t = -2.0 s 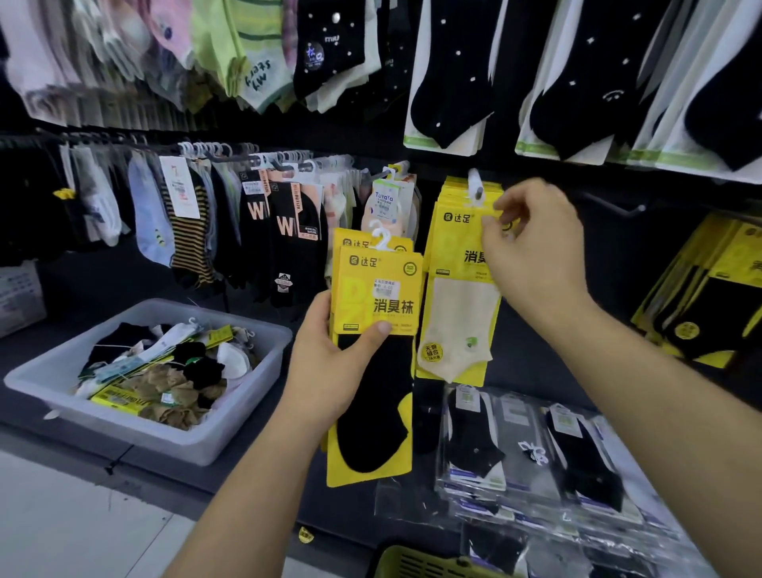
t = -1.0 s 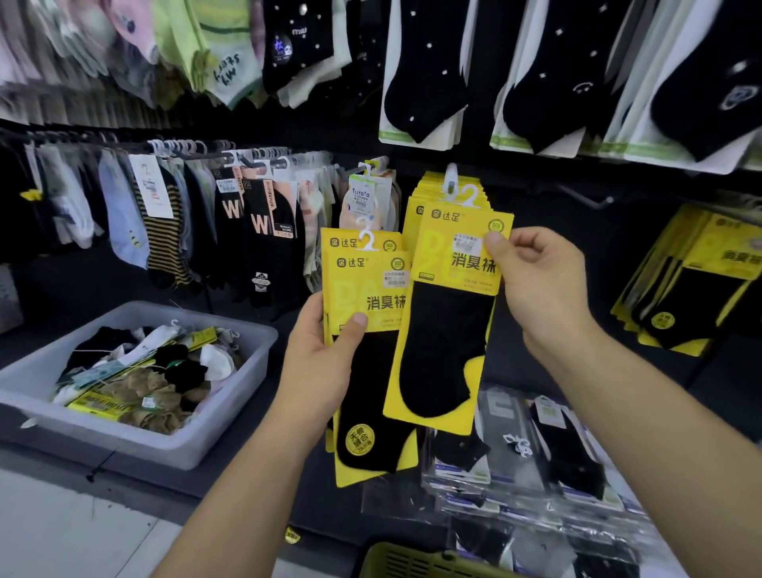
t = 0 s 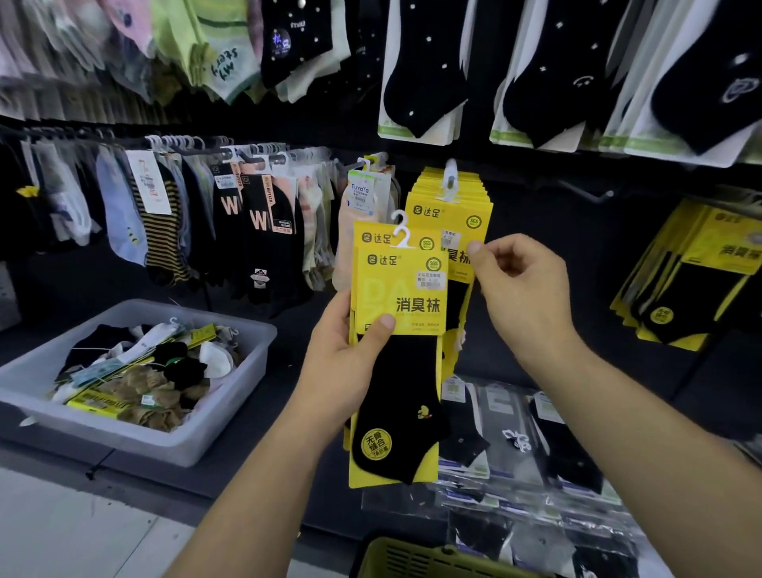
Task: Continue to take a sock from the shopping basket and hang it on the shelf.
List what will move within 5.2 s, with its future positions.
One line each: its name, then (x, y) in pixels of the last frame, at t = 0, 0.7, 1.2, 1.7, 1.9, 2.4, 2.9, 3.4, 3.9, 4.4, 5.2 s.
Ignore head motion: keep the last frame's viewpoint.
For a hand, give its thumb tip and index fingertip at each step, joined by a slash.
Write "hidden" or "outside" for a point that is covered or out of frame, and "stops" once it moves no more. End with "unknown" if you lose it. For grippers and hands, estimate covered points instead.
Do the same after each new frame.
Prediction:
black emblem socks on yellow card: (399, 364) (551, 374) (625, 307) (639, 260) (639, 260) (639, 260) hidden hidden hidden hidden hidden
black ankle socks on yellow card: (361, 238) (438, 287) (442, 348) (445, 351) (463, 366) (498, 332) (499, 296) (505, 292) (502, 276) (502, 276) hidden
left hand: (389, 315)/(385, 293) (503, 327)/(496, 308) (474, 311)/(485, 300) (489, 320)/(505, 309) (517, 334)/(537, 324) (558, 312)/(574, 308) (541, 291)/(515, 311) (555, 246)/(542, 245) (538, 288)/(504, 267) outside outside
right hand: (474, 243)/(476, 259) (571, 283)/(563, 290) (635, 226)/(618, 225) (657, 235)/(642, 254) (608, 292)/(596, 304) (636, 214)/(630, 231) (620, 202)/(607, 192) (579, 277)/(581, 266) (572, 313)/(585, 287) outside outside

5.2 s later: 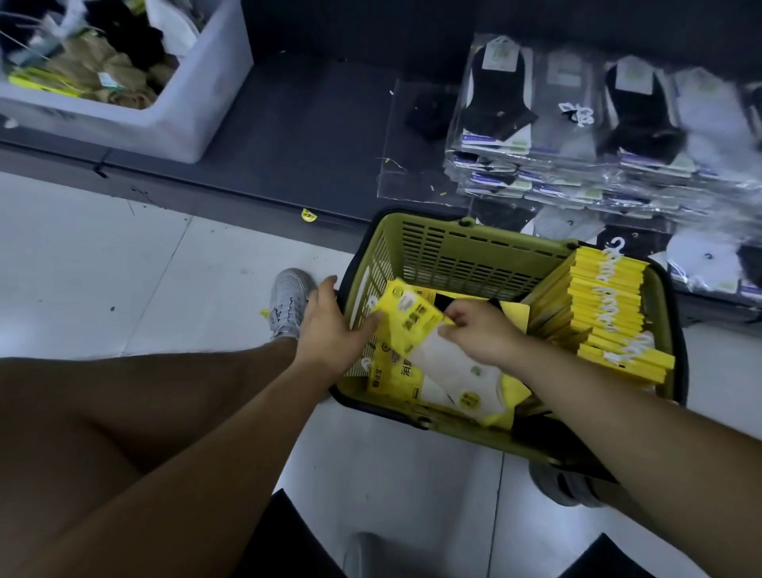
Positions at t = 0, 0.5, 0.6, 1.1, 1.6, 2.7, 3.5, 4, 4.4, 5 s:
beige socks on yellow card: (443, 354) (372, 309) (354, 306) (348, 314) (350, 314) hidden hidden hidden hidden hidden
white socks on yellow card: hidden (463, 389) (463, 389) (448, 389) (435, 284) (350, 315) (343, 369) (329, 362) (330, 363) (336, 362)
black socks with round sticker on yellow card: (458, 304) (458, 304) (458, 304) (458, 304) hidden (448, 331) (371, 306) (361, 300) (361, 302) (348, 301)
black low-cut socks on yellow card: hidden hidden hidden hidden hidden hidden (468, 346) (457, 331) (458, 328) (418, 256)
left hand: (380, 312)/(342, 283) (365, 281)/(369, 274) (348, 279)/(348, 272) (345, 286)/(343, 279) (328, 273)/(338, 270) (343, 278)/(339, 274) (363, 275)/(366, 266) (353, 280)/(347, 266) (354, 281)/(349, 267) (350, 275)/(354, 265)
right hand: (436, 324)/(443, 329) (415, 285)/(412, 291) (425, 321)/(423, 321) (431, 363)/(437, 354) (445, 257)/(456, 263) (445, 309)/(450, 292) (385, 272)/(394, 274) (445, 306)/(451, 291) (445, 302)/(446, 296) (433, 231)/(437, 232)

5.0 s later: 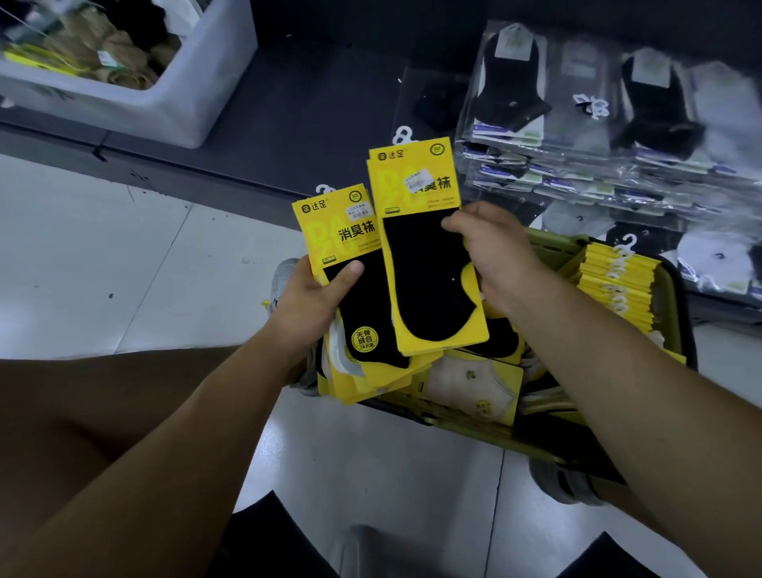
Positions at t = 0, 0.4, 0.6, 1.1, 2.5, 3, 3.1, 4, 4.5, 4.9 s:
black low-cut socks on yellow card: (426, 248) (375, 283) (371, 287) (359, 288) hidden hidden hidden hidden hidden hidden
black low-cut socks on yellow card: hidden hidden hidden (464, 325) (361, 294) (339, 289) (337, 288) (374, 320) hidden hidden
beige socks with green motif on yellow card: (467, 387) (467, 387) (467, 387) (467, 387) (467, 387) (454, 386) (455, 387) (448, 277) (478, 264) (696, 17)
left hand: (355, 266)/(359, 256) (332, 235)/(365, 244) (356, 264)/(359, 253) (347, 268)/(349, 254) (354, 268)/(352, 251) (340, 265)/(336, 251) (337, 264)/(334, 251) (380, 249)/(374, 240) (424, 204)/(411, 202) outside
right hand: (442, 222)/(447, 224) (389, 259)/(398, 265) (393, 252)/(396, 265) (449, 304)/(455, 286) (392, 255)/(392, 264) (434, 352)/(436, 339) (434, 355)/(438, 342) (459, 227)/(460, 229) (484, 182)/(500, 223) outside

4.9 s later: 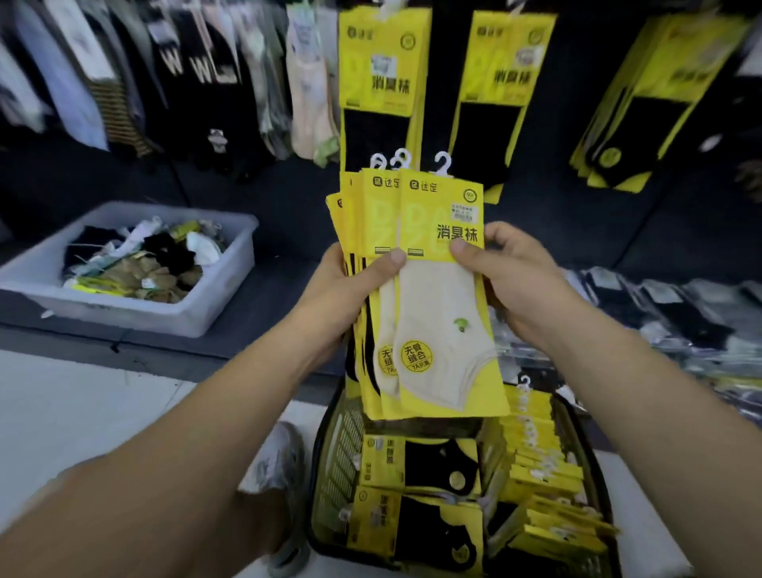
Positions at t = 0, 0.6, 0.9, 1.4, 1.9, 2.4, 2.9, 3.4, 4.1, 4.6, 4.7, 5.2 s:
black low-cut socks on yellow card: hidden hidden hidden hidden hidden (418, 115) (428, 124) (415, 124) (451, 122) (522, 117) (520, 113) (500, 97)
black low-cut socks on yellow card: hidden hidden hidden hidden hidden hidden hidden hidden (393, 131) (411, 198) (413, 197) (406, 200)
beige socks with green motif on yellow card: (446, 296) (544, 162) (535, 143) (512, 128) (502, 62) (502, 62) hidden hidden hidden hidden hidden hidden
beige socks with green motif on yellow card: (381, 304) (432, 210) (435, 203) (431, 205) (435, 204) (478, 185) (521, 145) (502, 128) (479, 58) (479, 58) (479, 58) hidden
left hand: (401, 254)/(380, 245) (414, 154)/(392, 138) (416, 151)/(394, 133) (420, 149)/(394, 128) (422, 141)/(396, 127) (426, 134)/(398, 123) (415, 139)/(397, 122) (407, 137)/(393, 123) (420, 134)/(396, 122) (409, 140)/(397, 121) (410, 139)/(400, 121) (403, 140)/(392, 126)
right hand: (450, 243)/(454, 244) (584, 72)/(582, 87) (569, 63)/(559, 71) (550, 66)/(539, 72) (506, 64)/(504, 105) (500, 108)/(495, 113) (553, 66)/(549, 69) (541, 82)/(545, 89) (465, 121)/(462, 121) (564, 74)/(552, 71) (561, 69)/(551, 64) (537, 74)/(536, 82)

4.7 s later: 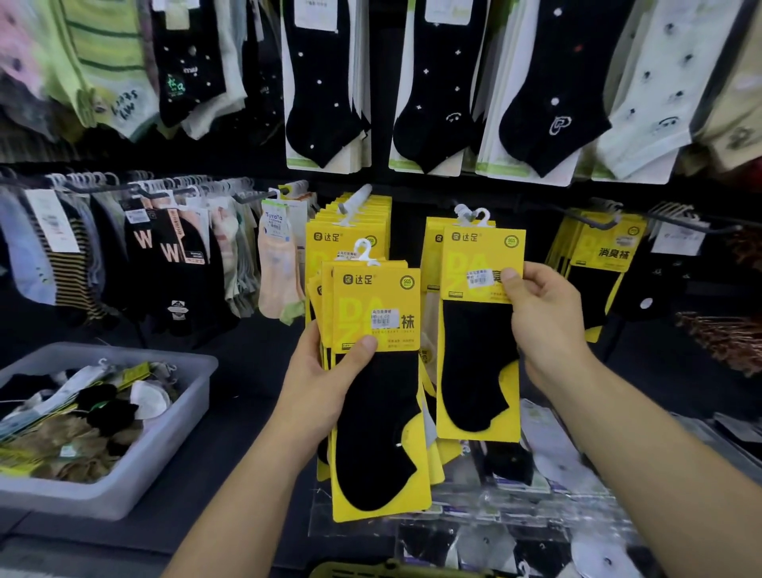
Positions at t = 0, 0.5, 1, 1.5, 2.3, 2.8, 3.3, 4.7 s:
black low-cut socks on yellow card: hidden hidden hidden (369, 322) (377, 387) (367, 392) (378, 390) (478, 321)
black low-cut socks on yellow card: (480, 334) (459, 312) (460, 263) (460, 263) (460, 263) hidden hidden hidden
black low-cut socks on yellow card: (379, 391) (368, 394) (399, 402) (420, 412) (469, 329) (464, 318) (436, 302) (436, 302)
grey socks on yellow card: hidden hidden hidden hidden hidden (415, 436) (427, 425) (367, 402)
left hand: (373, 339)/(363, 316) (366, 343)/(356, 317) (392, 349)/(368, 323) (401, 364)/(380, 335) (378, 346)/(361, 321) (370, 347)/(362, 323) (380, 344)/(364, 325) (361, 338)/(349, 322)
right hand: (509, 270)/(499, 266) (488, 269)/(488, 274) (405, 321)/(426, 327) (446, 280)/(446, 285) (486, 207)/(483, 207) (478, 202)/(466, 201) (465, 254)/(467, 258) (506, 282)/(498, 277)

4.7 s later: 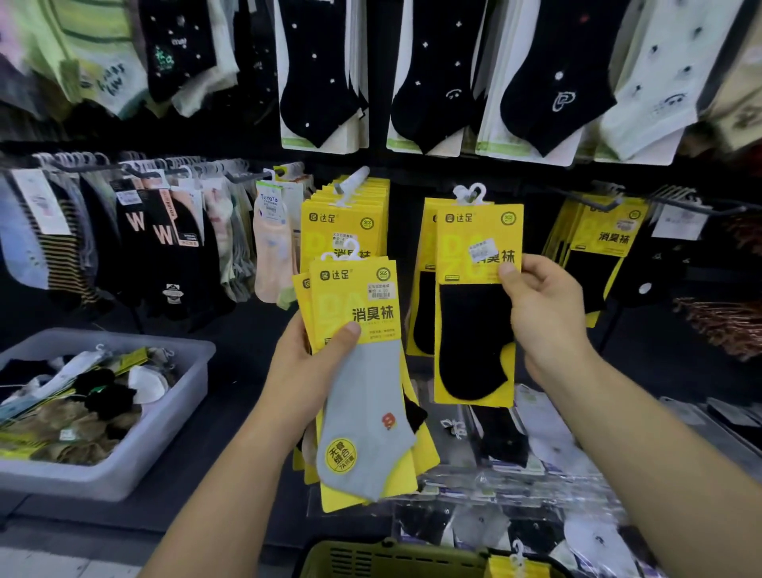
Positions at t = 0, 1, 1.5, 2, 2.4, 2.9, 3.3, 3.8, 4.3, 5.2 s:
black socks with round sticker on yellow card: hidden hidden (376, 365) (378, 364) (394, 372) (432, 357) (480, 325) (472, 308) (463, 229) (463, 229)
black low-cut socks on yellow card: (476, 304) (466, 265) (466, 265) hidden hidden hidden hidden hidden hidden hidden
grey socks on yellow card: (363, 381) (411, 380) (477, 329) (463, 306) (465, 258) (465, 258) (465, 258) hidden hidden hidden
grey socks on yellow card: hidden hidden hidden hidden hidden (371, 378) (387, 367) (381, 368) (390, 371) (419, 381)
left hand: (358, 320)/(346, 305) (389, 332)/(368, 308) (362, 329)/(353, 302) (362, 325)/(351, 298) (378, 331)/(367, 307) (388, 327)/(368, 304) (372, 327)/(360, 305) (364, 325)/(352, 302) (374, 327)/(363, 304) (398, 350)/(381, 315)
right hand: (505, 265)/(497, 260) (417, 319)/(432, 324) (511, 278)/(508, 286) (487, 271)/(493, 276) (416, 306)/(435, 317) (441, 301)/(443, 303) (520, 274)/(518, 287) (504, 264)/(505, 275) (454, 281)/(473, 290) (447, 261)/(445, 270)

